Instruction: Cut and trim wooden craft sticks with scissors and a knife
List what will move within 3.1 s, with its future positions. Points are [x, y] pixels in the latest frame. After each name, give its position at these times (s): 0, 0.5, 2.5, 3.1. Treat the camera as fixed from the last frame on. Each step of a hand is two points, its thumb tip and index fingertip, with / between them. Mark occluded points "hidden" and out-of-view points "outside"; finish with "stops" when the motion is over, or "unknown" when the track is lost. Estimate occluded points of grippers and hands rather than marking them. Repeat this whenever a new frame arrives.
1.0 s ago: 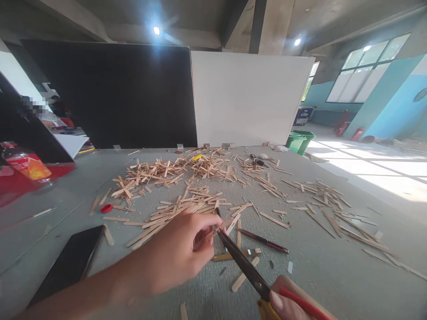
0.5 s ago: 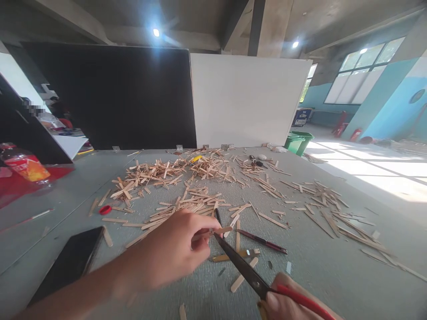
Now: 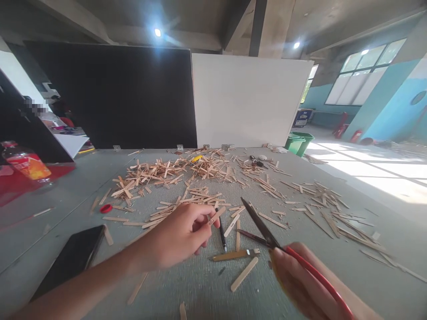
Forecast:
scissors with red and yellow handles: [276, 248] [295, 231] stops
wooden craft stick: [211, 220] [219, 219] [222, 235] [225, 233]
left hand: [213, 230]/[217, 236] [216, 218]/[221, 237] [234, 247]/[212, 258] [224, 234]/[228, 255]
right hand: [279, 249]/[295, 292] [293, 229]/[308, 249] stops

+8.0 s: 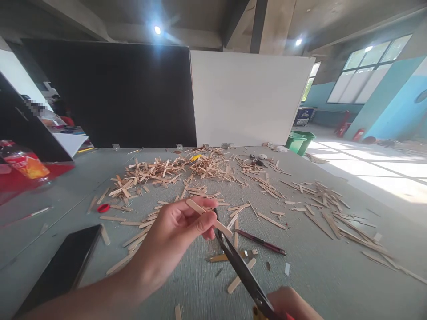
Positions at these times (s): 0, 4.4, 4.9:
wooden craft stick: [209, 218] [226, 229] [213, 209]
left hand: [219, 211]/[213, 222] [220, 229]/[232, 229] [213, 205]/[201, 217]

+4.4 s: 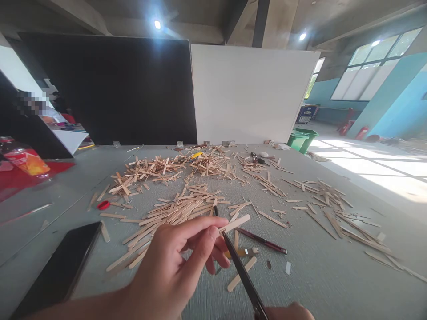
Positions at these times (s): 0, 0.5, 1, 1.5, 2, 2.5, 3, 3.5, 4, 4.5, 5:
wooden craft stick: [226, 228] [213, 208] [201, 215] [215, 213] [217, 216] [221, 219] [215, 216] [212, 219] [218, 220] [213, 219] [222, 217]
dark red craft knife: [262, 241] [262, 241] [262, 241] [253, 227] [245, 233] [241, 236] [245, 233] [246, 232] [245, 230] [248, 232] [243, 239]
left hand: [220, 228]/[232, 228] [213, 204]/[201, 215] [214, 198]/[213, 199] [220, 213]/[219, 219] [223, 221]/[226, 218] [224, 226]/[227, 218] [219, 217]/[208, 226] [218, 209]/[219, 209] [219, 224]/[223, 229] [213, 223]/[210, 235] [222, 225]/[219, 239]

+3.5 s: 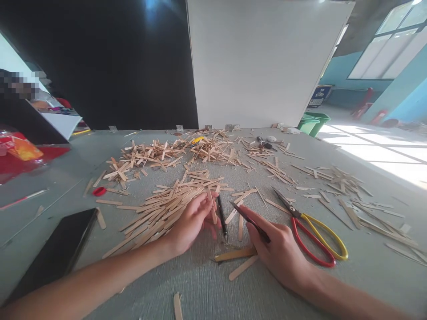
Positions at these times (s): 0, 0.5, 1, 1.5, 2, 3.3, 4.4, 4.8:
wooden craft stick: [212, 207] [219, 209] [214, 208] [223, 206] stops
dark red craft knife: [251, 222] [250, 220] [253, 222] [247, 230] [247, 229] [243, 231] stops
left hand: [219, 197]/[220, 196] [221, 212]/[225, 218] [214, 211]/[210, 224] [224, 214]/[220, 228] [224, 215]/[218, 232] [222, 216]/[215, 231] [228, 214]/[223, 232] [228, 210]/[224, 232]
right hand: [250, 225]/[237, 209] [250, 224]/[237, 208] [251, 227]/[240, 206] [246, 234]/[233, 214] [247, 233]/[234, 214] [242, 232]/[229, 217] [241, 232]/[229, 216] [240, 231]/[228, 214]

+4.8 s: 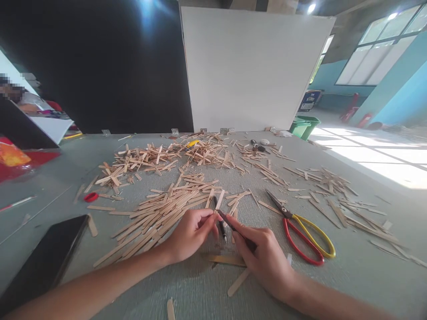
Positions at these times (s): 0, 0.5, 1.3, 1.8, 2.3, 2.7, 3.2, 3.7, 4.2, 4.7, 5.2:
wooden craft stick: [218, 207] [217, 209] [215, 207] [218, 207] [218, 208] [217, 208] [219, 220] [221, 234] [223, 233] [222, 229] [223, 224]
dark red craft knife: [237, 231] [237, 232] [238, 230] [240, 228] [239, 230] [239, 232] [250, 223] [242, 230] [241, 229] [243, 226] [248, 223]
left hand: [222, 213]/[218, 235] [223, 215]/[215, 232] [222, 211]/[218, 227] [221, 212]/[221, 225] [220, 212]/[221, 226] [220, 211]/[221, 226] [222, 219]/[223, 227] [228, 235]/[221, 242] [223, 234]/[221, 244] [221, 233]/[227, 232] [221, 220]/[226, 233]
right hand: [234, 233]/[223, 217] [234, 236]/[223, 218] [237, 233]/[225, 217] [238, 231]/[227, 216] [238, 235]/[225, 219] [236, 235]/[223, 221] [240, 223]/[238, 211] [234, 230]/[244, 246] [233, 231]/[245, 246] [236, 227]/[246, 243] [239, 225]/[244, 237]

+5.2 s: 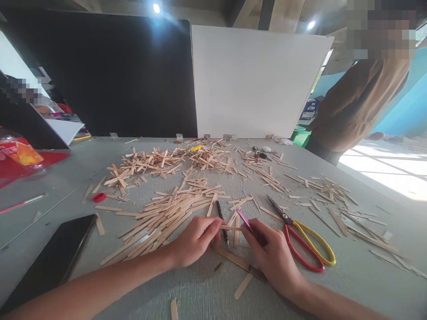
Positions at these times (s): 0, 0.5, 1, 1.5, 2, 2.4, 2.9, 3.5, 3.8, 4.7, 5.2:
wooden craft stick: [226, 228] [219, 206] [215, 201] [216, 201] [216, 209] [221, 212] stops
dark red craft knife: [250, 228] [261, 222] [256, 226] [253, 225] [245, 231] [245, 238] [244, 238] [243, 238] [243, 239] [244, 241] [242, 238]
left hand: [224, 223]/[229, 237] [223, 214]/[223, 223] [219, 218]/[218, 217] [212, 212]/[209, 230] [223, 217]/[211, 237] [228, 218]/[230, 235] [219, 215]/[221, 231] [221, 223]/[227, 218] [222, 222]/[226, 217] [222, 226]/[225, 217] [220, 220]/[228, 226]
right hand: [242, 229]/[246, 241] [253, 222]/[246, 212] [246, 225]/[241, 218] [251, 225]/[245, 221] [250, 240]/[242, 225] [246, 245]/[231, 222] [246, 243]/[232, 222] [243, 242]/[229, 224] stops

